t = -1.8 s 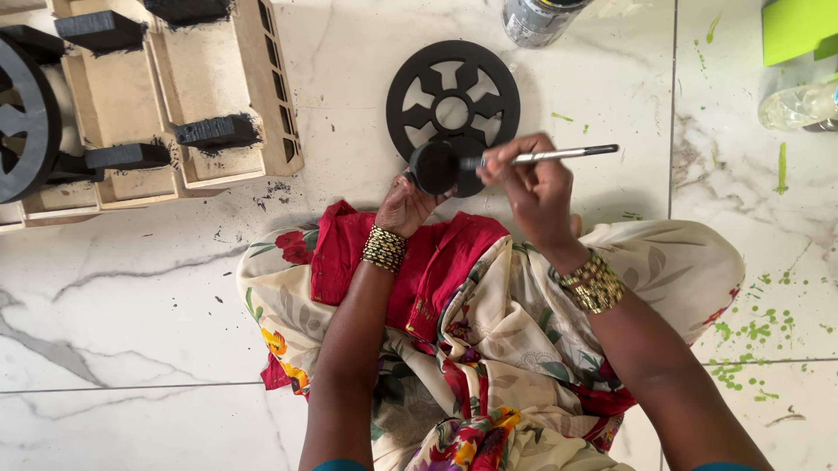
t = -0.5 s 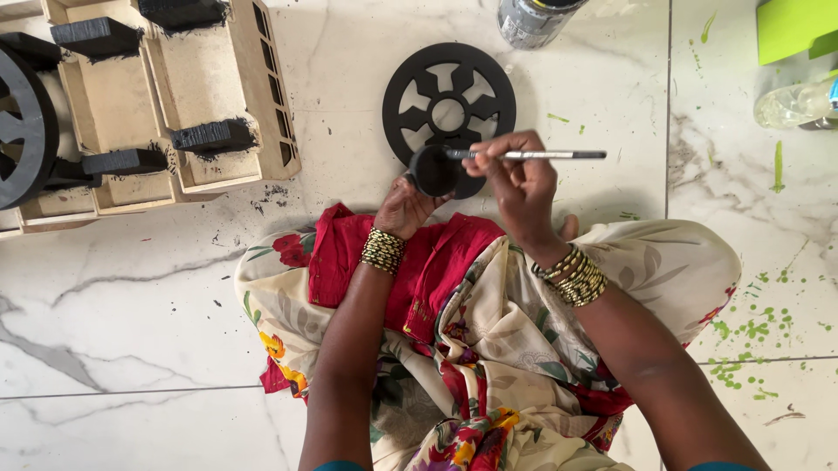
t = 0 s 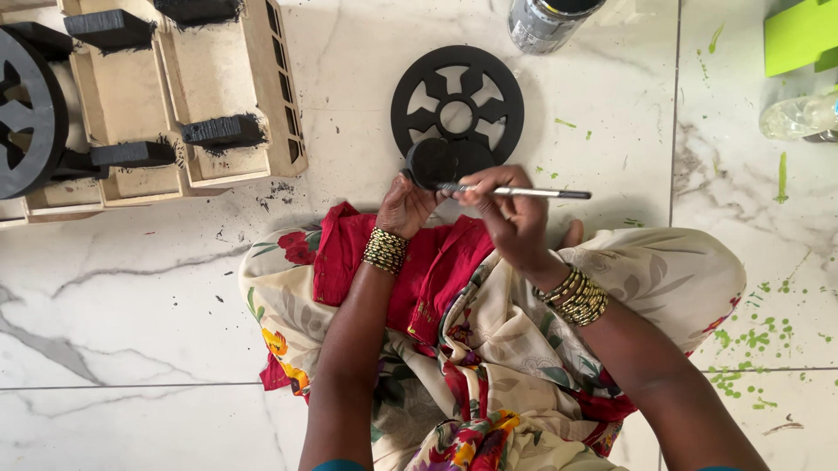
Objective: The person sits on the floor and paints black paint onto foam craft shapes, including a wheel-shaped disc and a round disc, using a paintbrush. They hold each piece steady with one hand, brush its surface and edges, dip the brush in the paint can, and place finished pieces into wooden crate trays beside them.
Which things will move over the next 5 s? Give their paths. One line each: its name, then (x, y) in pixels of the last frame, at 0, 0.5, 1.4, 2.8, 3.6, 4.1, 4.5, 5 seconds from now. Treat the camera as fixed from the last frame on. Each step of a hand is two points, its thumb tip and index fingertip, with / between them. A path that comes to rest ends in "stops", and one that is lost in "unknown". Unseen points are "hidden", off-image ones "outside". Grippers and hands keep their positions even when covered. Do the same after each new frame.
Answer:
paintbrush with silver and black handle: (511, 191) (524, 174) (540, 161) (476, 295) (487, 261) (491, 288) (494, 271) (499, 268)
small thick black foam disc: (432, 164) (435, 166) (451, 168) (403, 174) (424, 195) (412, 181) (401, 178) (421, 175)
left hand: (405, 177)/(422, 167) (407, 178)/(429, 163) (420, 179)/(445, 160) (375, 200)/(407, 164) (381, 207)/(427, 178) (374, 203)/(417, 169) (363, 198)/(395, 165) (391, 193)/(422, 165)
right hand: (475, 191)/(481, 185) (486, 177)/(494, 170) (501, 162)/(512, 156) (434, 280)/(443, 279) (440, 259)/(453, 254) (443, 274)/(454, 274) (445, 257)/(456, 255) (455, 252)/(466, 250)

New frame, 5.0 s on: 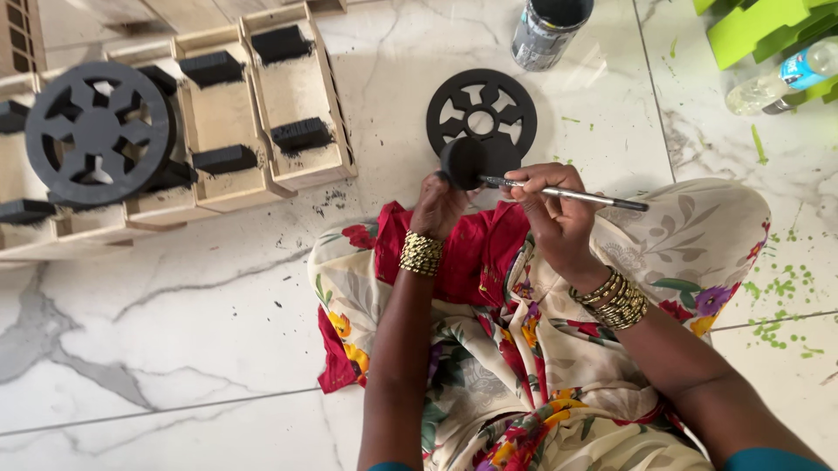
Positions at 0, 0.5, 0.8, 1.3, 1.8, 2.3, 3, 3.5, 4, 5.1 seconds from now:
paintbrush with silver and black handle: (559, 192) (549, 201) (575, 155) (569, 172) (582, 168) (554, 175) (582, 109) (545, 147) (554, 138) (550, 142)
small thick black foam disc: (465, 162) (474, 162) (477, 167) (469, 163) (466, 165) (466, 160) (486, 161) (466, 163) (462, 161) (477, 162)
left hand: (442, 177)/(463, 157) (448, 175)/(467, 163) (449, 181)/(466, 175) (439, 176)/(462, 161) (435, 178)/(463, 160) (451, 172)/(465, 147) (481, 172)/(464, 148) (444, 165)/(462, 160) (438, 164)/(459, 156) (490, 188)/(455, 133)
right hand: (519, 188)/(528, 183) (513, 194)/(523, 191) (536, 150)/(548, 145) (531, 179)/(542, 171) (544, 163)/(553, 157) (523, 175)/(531, 170) (559, 108)/(568, 105) (519, 149)/(525, 145) (527, 141)/(531, 139) (519, 146)/(523, 145)

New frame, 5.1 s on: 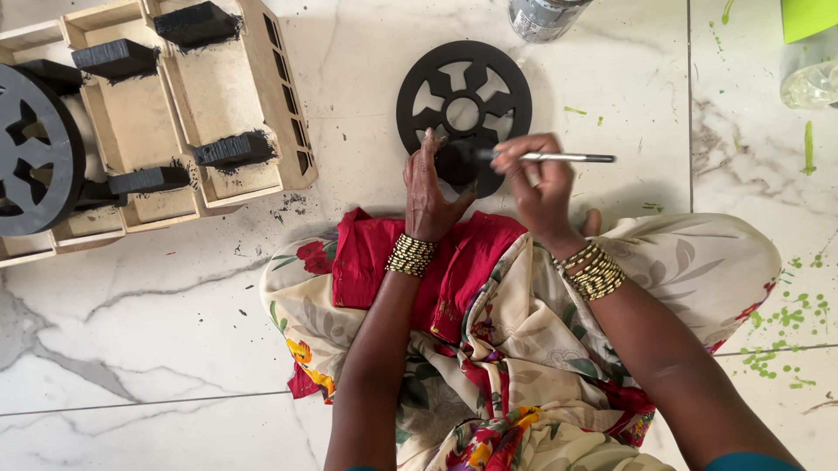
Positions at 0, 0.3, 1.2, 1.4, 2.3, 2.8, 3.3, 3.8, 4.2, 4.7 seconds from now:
paintbrush with silver and black handle: (540, 157) (531, 154) (537, 151) (519, 160) (531, 155) (521, 161) (501, 179) (507, 170) (517, 160) (543, 140)
left hand: (472, 190)/(428, 131) (475, 193)/(432, 131) (478, 197)/(439, 132) (477, 196)/(437, 132) (472, 192)/(434, 130) (472, 192)/(436, 131) (476, 195)/(446, 132) (477, 200)/(452, 135) (475, 199)/(449, 135) (477, 196)/(445, 133)
right hand: (501, 158)/(505, 157) (498, 155)/(503, 154) (499, 152)/(505, 151) (487, 160)/(492, 161) (497, 157)/(502, 157) (487, 165)/(494, 165) (473, 180)/(479, 179) (482, 165)/(485, 166) (494, 155)/(498, 154) (507, 142)/(514, 140)

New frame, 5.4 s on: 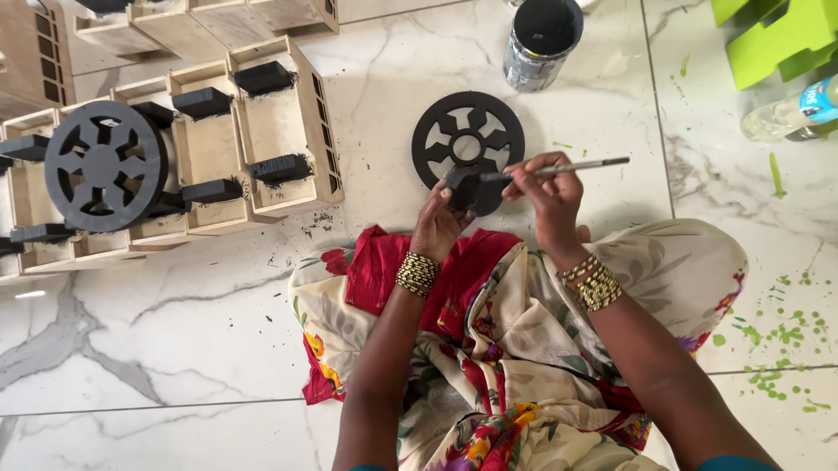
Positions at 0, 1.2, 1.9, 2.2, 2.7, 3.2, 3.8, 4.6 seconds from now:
paintbrush with silver and black handle: (550, 170) (528, 233) (520, 228) (500, 277) (522, 263) (513, 268) (505, 270) (519, 255)
small thick black foam disc: (461, 188) (450, 203) (425, 208) (427, 208) (427, 212) (430, 214) stops
left hand: (446, 192)/(457, 176) (420, 208)/(451, 192) (393, 216)/(421, 199) (398, 217)/(414, 218) (395, 224)/(420, 204) (399, 225)/(427, 199) (409, 229)/(428, 214) (404, 218)/(442, 204)
right hand: (523, 172)/(533, 169) (496, 235)/(503, 231) (478, 224)/(487, 221) (461, 268)/(468, 267) (478, 256)/(488, 254) (472, 262)/(483, 258) (467, 265)/(473, 262) (482, 253)/(493, 247)

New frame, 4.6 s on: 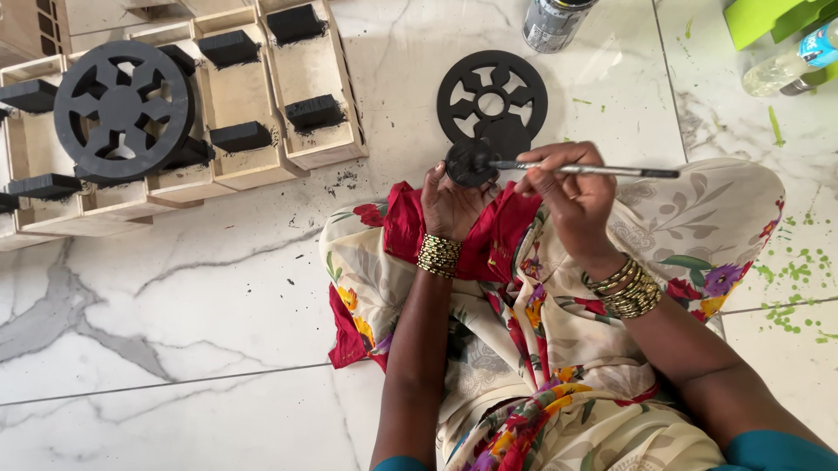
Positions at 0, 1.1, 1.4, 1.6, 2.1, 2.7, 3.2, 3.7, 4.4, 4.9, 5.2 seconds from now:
paintbrush with silver and black handle: (576, 169) (565, 86) (536, 114) (560, 86) (545, 106) (550, 103) (558, 94) (582, 84) (648, 91) (637, 129) (640, 129)
small thick black foam disc: (470, 162) (473, 128) (470, 130) (480, 139) (464, 134) (458, 130) (469, 131) (482, 122) (472, 122) (420, 118) (311, 141)
left hand: (438, 165)/(475, 150) (446, 130)/(474, 125) (442, 134)/(467, 129) (450, 139)/(475, 134) (433, 136)/(465, 129) (427, 136)/(455, 127) (441, 131)/(471, 129) (494, 150)/(454, 103) (487, 148)/(443, 93) (441, 133)/(378, 104) (336, 136)/(258, 146)
right hand: (538, 171)/(549, 164) (529, 93)/(536, 87) (508, 121)/(514, 116) (529, 88)/(537, 83) (512, 114)/(518, 107) (519, 109)/(525, 104) (526, 99)/(534, 95) (544, 90)/(555, 86) (611, 90)/(624, 89) (607, 125)/(620, 122) (610, 125)/(624, 121)

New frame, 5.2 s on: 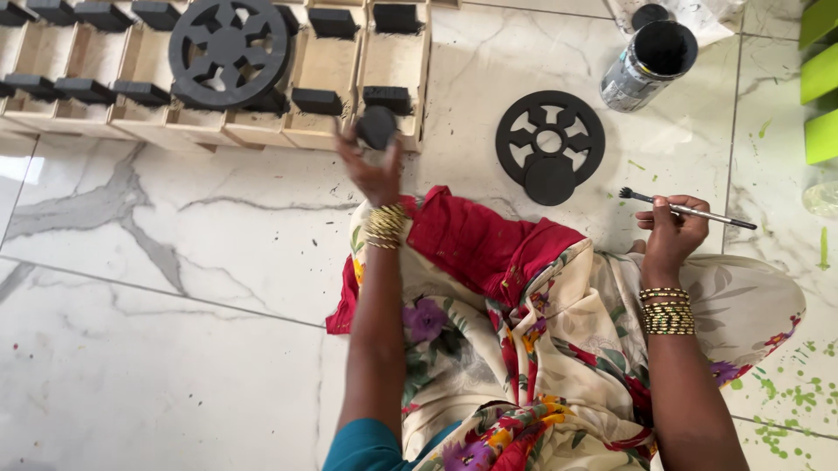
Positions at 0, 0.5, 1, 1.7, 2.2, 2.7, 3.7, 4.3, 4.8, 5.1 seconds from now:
paintbrush with silver and black handle: (687, 211) (677, 207) (676, 209) (669, 214) (676, 152) (638, 164) (650, 159) (621, 169) (651, 163) (691, 174)
small thick black foam disc: (377, 127) (299, 89) (310, 93) stops
larger plain black foam disc: (549, 181) (549, 181) (549, 181) (549, 181) (549, 181) (553, 185) (551, 175) (546, 176) (535, 165) (530, 139)
left hand: (399, 129)/(330, 117) (325, 94)/(244, 55) (333, 103)/(248, 66) (522, 182)/(494, 128) (511, 173)/(482, 144) (555, 236)/(561, 167) (516, 161)/(558, 182) (509, 161)/(547, 174) (499, 154)/(533, 164) (479, 136)/(525, 135)
right hand: (658, 198)/(674, 199) (651, 196)/(663, 197) (648, 199)/(660, 199) (642, 203)/(655, 205) (644, 151)/(656, 150) (609, 161)/(619, 160) (617, 157)/(627, 157) (597, 171)/(605, 169) (629, 160)/(635, 159) (670, 164)/(678, 160)

